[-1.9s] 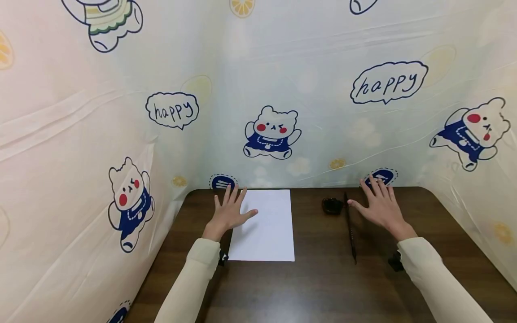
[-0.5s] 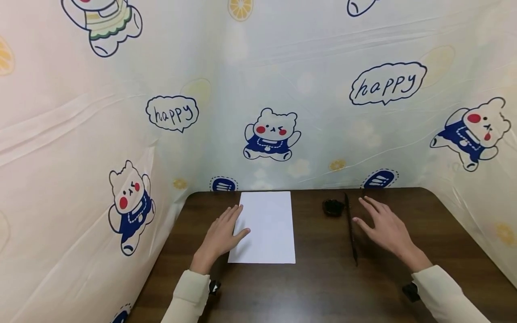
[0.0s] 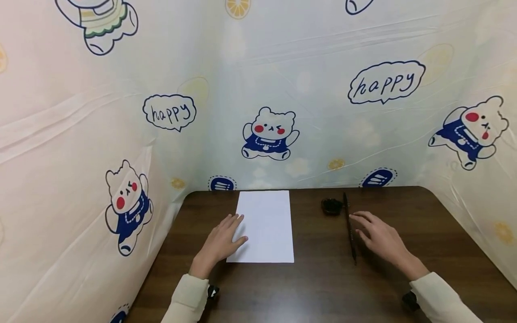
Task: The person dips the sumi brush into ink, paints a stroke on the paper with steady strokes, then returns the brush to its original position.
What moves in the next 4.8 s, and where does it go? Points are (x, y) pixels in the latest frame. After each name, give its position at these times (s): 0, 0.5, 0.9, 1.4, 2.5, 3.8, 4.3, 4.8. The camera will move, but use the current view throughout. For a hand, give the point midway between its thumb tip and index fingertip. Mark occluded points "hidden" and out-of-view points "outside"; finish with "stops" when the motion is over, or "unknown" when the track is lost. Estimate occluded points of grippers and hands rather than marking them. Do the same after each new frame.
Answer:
dark wooden sumi brush: (350, 228) (350, 228) (350, 228) (349, 228) (348, 227) (346, 218) (344, 215) (347, 210)
left hand: (237, 228) (239, 240) (238, 244) unknown
right hand: (347, 225) (347, 236) (344, 240) (342, 243) (341, 242) (339, 231) (336, 224) (337, 213)

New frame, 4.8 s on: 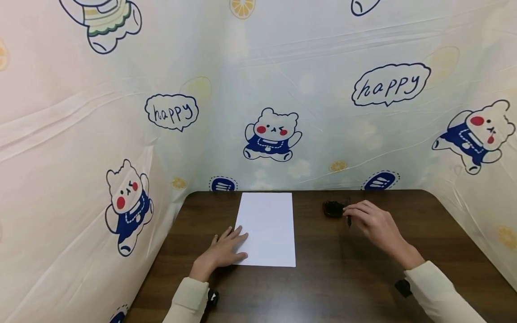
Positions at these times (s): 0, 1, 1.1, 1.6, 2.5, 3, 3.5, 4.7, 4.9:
dark wooden sumi brush: (349, 213) (352, 200) (352, 199) (352, 198) (354, 190) (354, 188) (355, 190) (357, 195) (358, 194)
right hand: (339, 216) (345, 203) (346, 203) (347, 198) (353, 187) (353, 183) (354, 185) (355, 190) (356, 189)

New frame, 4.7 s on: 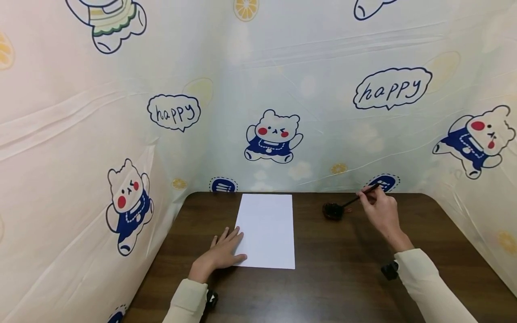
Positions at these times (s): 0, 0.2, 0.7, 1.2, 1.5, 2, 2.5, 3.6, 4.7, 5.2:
dark wooden sumi brush: (358, 197) (359, 197) (359, 196) (359, 198) (359, 200) (359, 201) (363, 198) (370, 202) (374, 202) (375, 201)
right hand: (355, 193) (356, 191) (358, 190) (358, 193) (357, 195) (357, 196) (361, 193) (371, 196) (377, 196) (377, 195)

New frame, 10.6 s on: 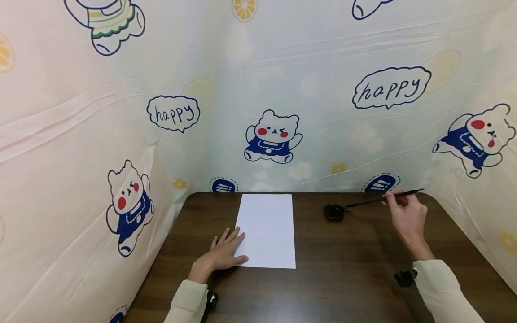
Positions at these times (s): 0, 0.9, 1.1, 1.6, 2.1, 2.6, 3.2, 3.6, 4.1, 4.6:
dark wooden sumi brush: (382, 199) (378, 191) (373, 189) (359, 186) (345, 184) (335, 184) (320, 186) (311, 188) (302, 190) (291, 192)
right hand: (382, 194) (376, 187) (371, 185) (356, 181) (343, 180) (331, 180) (315, 181) (308, 183) (299, 186) (288, 188)

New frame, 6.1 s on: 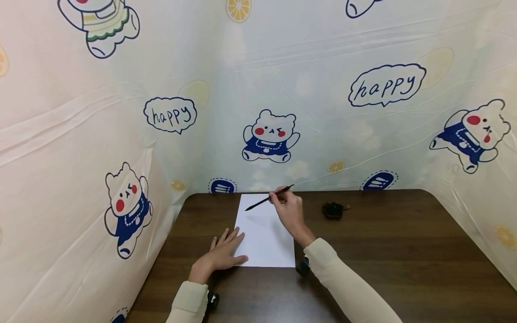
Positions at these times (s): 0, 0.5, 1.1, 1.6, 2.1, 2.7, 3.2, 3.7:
dark wooden sumi brush: (270, 198) (266, 201) (262, 204) (260, 208) (259, 209) (260, 209) (263, 210) (269, 209)
right hand: (263, 194) (260, 196) (255, 200) (253, 205) (251, 206) (252, 207) (255, 207) (261, 206)

